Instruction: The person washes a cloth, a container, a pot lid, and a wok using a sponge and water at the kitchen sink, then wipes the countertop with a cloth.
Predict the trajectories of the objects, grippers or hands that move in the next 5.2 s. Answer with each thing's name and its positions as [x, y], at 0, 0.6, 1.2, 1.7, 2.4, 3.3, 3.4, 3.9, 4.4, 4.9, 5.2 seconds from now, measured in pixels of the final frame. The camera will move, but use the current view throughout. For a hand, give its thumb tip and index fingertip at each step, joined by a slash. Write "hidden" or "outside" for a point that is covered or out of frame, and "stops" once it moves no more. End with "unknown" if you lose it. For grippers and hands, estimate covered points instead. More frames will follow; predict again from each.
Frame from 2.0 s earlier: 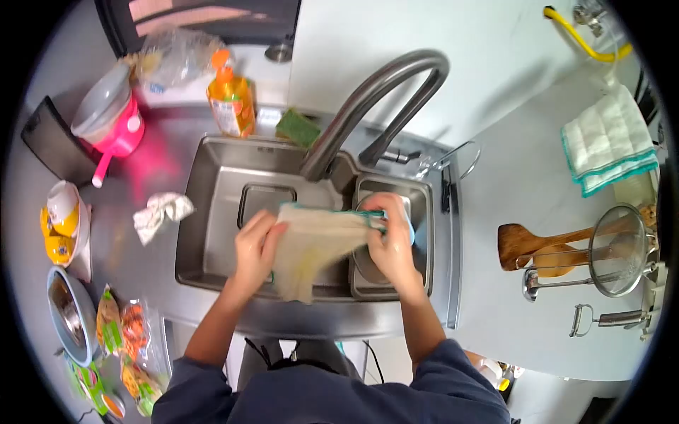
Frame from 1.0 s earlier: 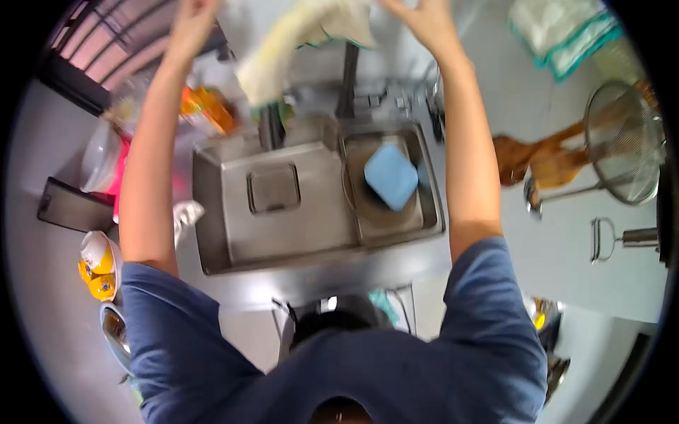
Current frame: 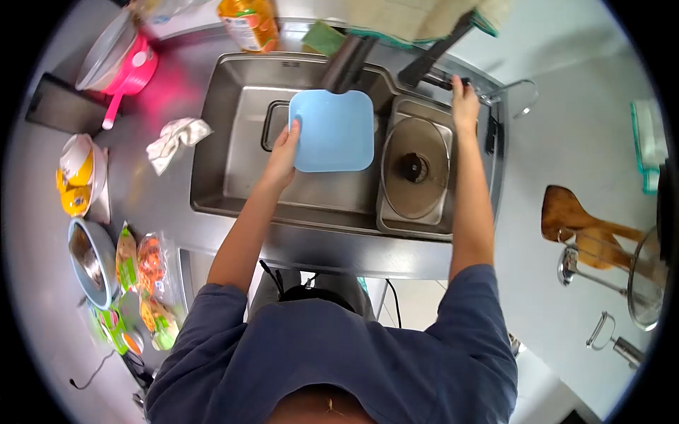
light blue square plastic lid: [331, 130] [321, 141] [326, 123] [267, 118] [91, 61] stops
glass pot lid with black knob: [415, 167] [415, 167] [415, 167] [415, 167] [415, 167] [332, 169] [311, 162] [277, 147] [295, 127] [336, 204] [410, 199]
left hand: [296, 121]/[307, 121] [291, 130]/[298, 130] [314, 131]/[331, 117] [240, 144]/[241, 117] [60, 77]/[57, 83] [276, 166]/[282, 154] [258, 166]/[265, 154] [234, 158]/[239, 151] [289, 134]/[293, 134] [324, 165]/[330, 152] [374, 148]/[385, 143]
right hand: [460, 80]/[470, 85] [459, 88]/[454, 94] [382, 180]/[385, 157] [310, 88]/[306, 99] [391, 194]/[405, 177] [378, 210]/[384, 197] [357, 195]/[362, 185] [310, 157]/[320, 135] [329, 165]/[325, 136] [391, 244]/[377, 219] [436, 241]/[429, 221]

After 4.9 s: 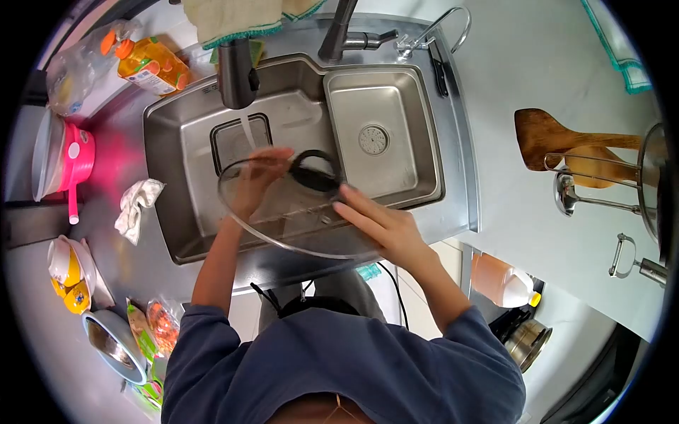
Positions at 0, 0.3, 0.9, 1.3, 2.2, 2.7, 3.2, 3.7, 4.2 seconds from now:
glass pot lid with black knob: [300, 201] [374, 169] [372, 151] stops
left hand: [278, 166]/[279, 152] [313, 133]/[327, 123] [335, 142]/[333, 132] [303, 155]/[306, 151] [254, 97]/[264, 104] [246, 130]/[251, 123] [250, 128]/[253, 131] [262, 160]/[259, 126] [141, 207]/[137, 187]
right hand: [367, 223]/[339, 204] [416, 202]/[400, 186] [365, 170]/[353, 156] [234, 107]/[229, 115] [282, 99]/[294, 84] [242, 116]/[244, 123] [240, 161]/[235, 141] [392, 39]/[402, 33] [322, 126]/[316, 108]

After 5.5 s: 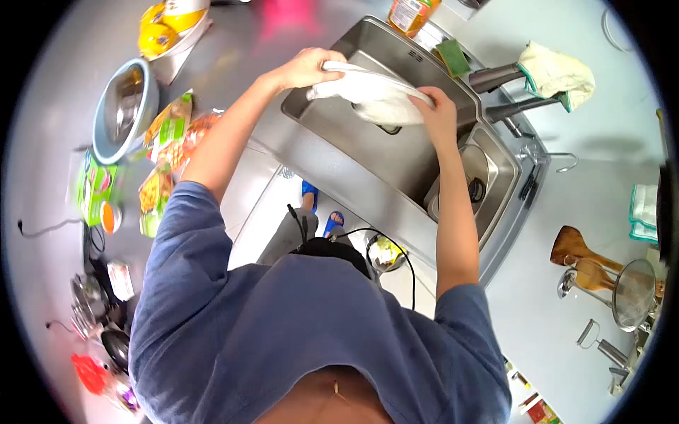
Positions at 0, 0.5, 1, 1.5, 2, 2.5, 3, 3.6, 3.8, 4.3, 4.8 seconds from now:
white cloth: [371, 93] [321, 166] stops
white paper tissue: hidden hidden hidden hidden hidden [135, 358] [169, 365] [172, 393] [176, 407] [202, 367] [148, 337]
left hand: [341, 77]/[343, 75] [258, 156]/[273, 141] [388, 151]/[392, 133] [212, 233]/[217, 218] [187, 364]/[183, 357] [152, 369]/[150, 355] [171, 369]/[164, 357] [176, 405]/[173, 389] [187, 406]/[186, 394] [201, 357]/[192, 353] [134, 359]/[142, 349]
right hand: [409, 102]/[415, 95] [367, 212]/[362, 194] [406, 128]/[392, 120] [340, 112]/[342, 97] [118, 302]/[113, 304] [140, 365]/[142, 361] [158, 388]/[160, 383] [182, 391]/[176, 386] [180, 404]/[182, 407] [196, 370]/[198, 368] [162, 341]/[154, 337]

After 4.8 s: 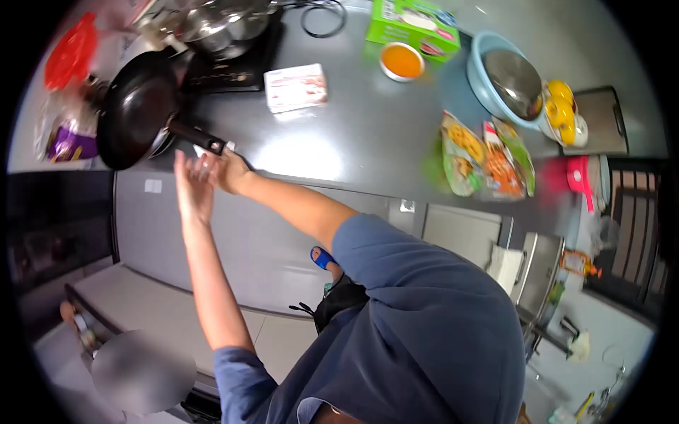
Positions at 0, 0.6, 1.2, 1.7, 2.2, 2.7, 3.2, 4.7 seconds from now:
white paper tissue: [212, 152] [403, 116] [419, 163] stops
black wok: [137, 109] [135, 123] [320, 114] [510, 158] [528, 260] [577, 264] hidden [526, 279]
green and yellow sponge: [555, 291] [555, 291] [555, 291] [555, 291] [569, 292] [610, 272] [605, 262] [520, 302]
left hand: [181, 156]/[197, 155] [175, 158]/[171, 174] unknown
right hand: [220, 179]/[214, 160] [373, 138]/[393, 122] unknown

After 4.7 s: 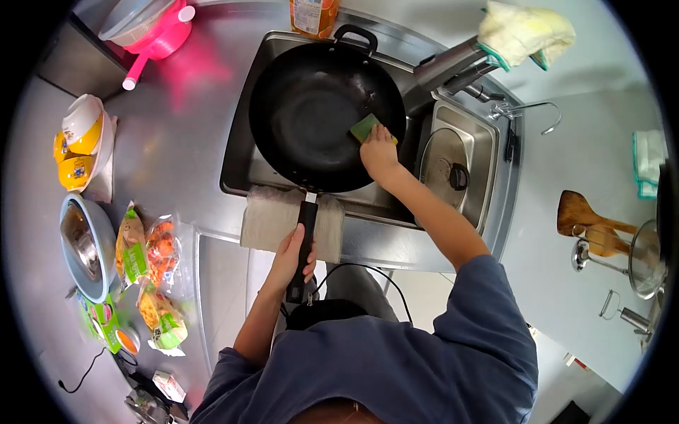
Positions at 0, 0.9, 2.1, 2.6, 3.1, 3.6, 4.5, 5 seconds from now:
black wok: [327, 117] [319, 112] [315, 113] [329, 108] [336, 116] [340, 116] [340, 111] [353, 118]
green and yellow sponge: [369, 130] [276, 128] [289, 80] [364, 119] [364, 134] [376, 136] [288, 84] [347, 164]
left hand: [304, 228]/[313, 242] [290, 214]/[303, 232] [285, 210]/[297, 228] [289, 205]/[298, 222] [293, 206]/[304, 225] [296, 205]/[309, 225] [299, 206]/[310, 228] [302, 202]/[314, 224]
right hand: [367, 145]/[370, 135] [299, 134]/[288, 125] [293, 96]/[289, 87] [369, 116]/[357, 118] [377, 142]/[363, 134] [385, 142]/[374, 134] [300, 95]/[292, 86] [356, 171]/[351, 163]

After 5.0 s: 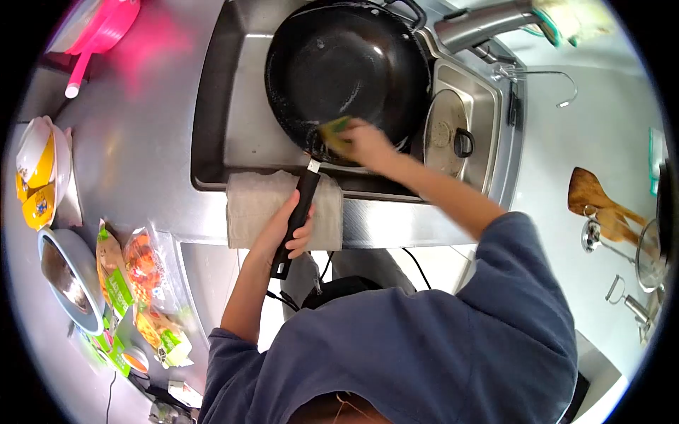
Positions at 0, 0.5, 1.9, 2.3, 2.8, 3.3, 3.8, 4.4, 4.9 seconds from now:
black wok: [347, 83] [303, 91] [341, 102] [336, 127] [330, 130] [316, 94] [345, 117] [318, 97] [341, 87]
green and yellow sponge: [337, 135] [373, 70] hidden hidden hidden hidden hidden hidden hidden
left hand: [293, 191]/[310, 215] [261, 209]/[282, 231] [306, 256]/[317, 277] [305, 275]/[315, 296] [289, 293]/[296, 313] [286, 287]/[279, 288] [250, 266]/[264, 285] [247, 277]/[238, 270] [239, 242]/[226, 237]
right hand: [349, 143]/[343, 134] [380, 80]/[376, 76] [496, 52]/[482, 47] [356, 41]/[353, 51] [362, 20]/[369, 15] [406, 4]/outside [411, 27]/[409, 20] [393, 21]/[397, 10] [432, 21]/[429, 12]

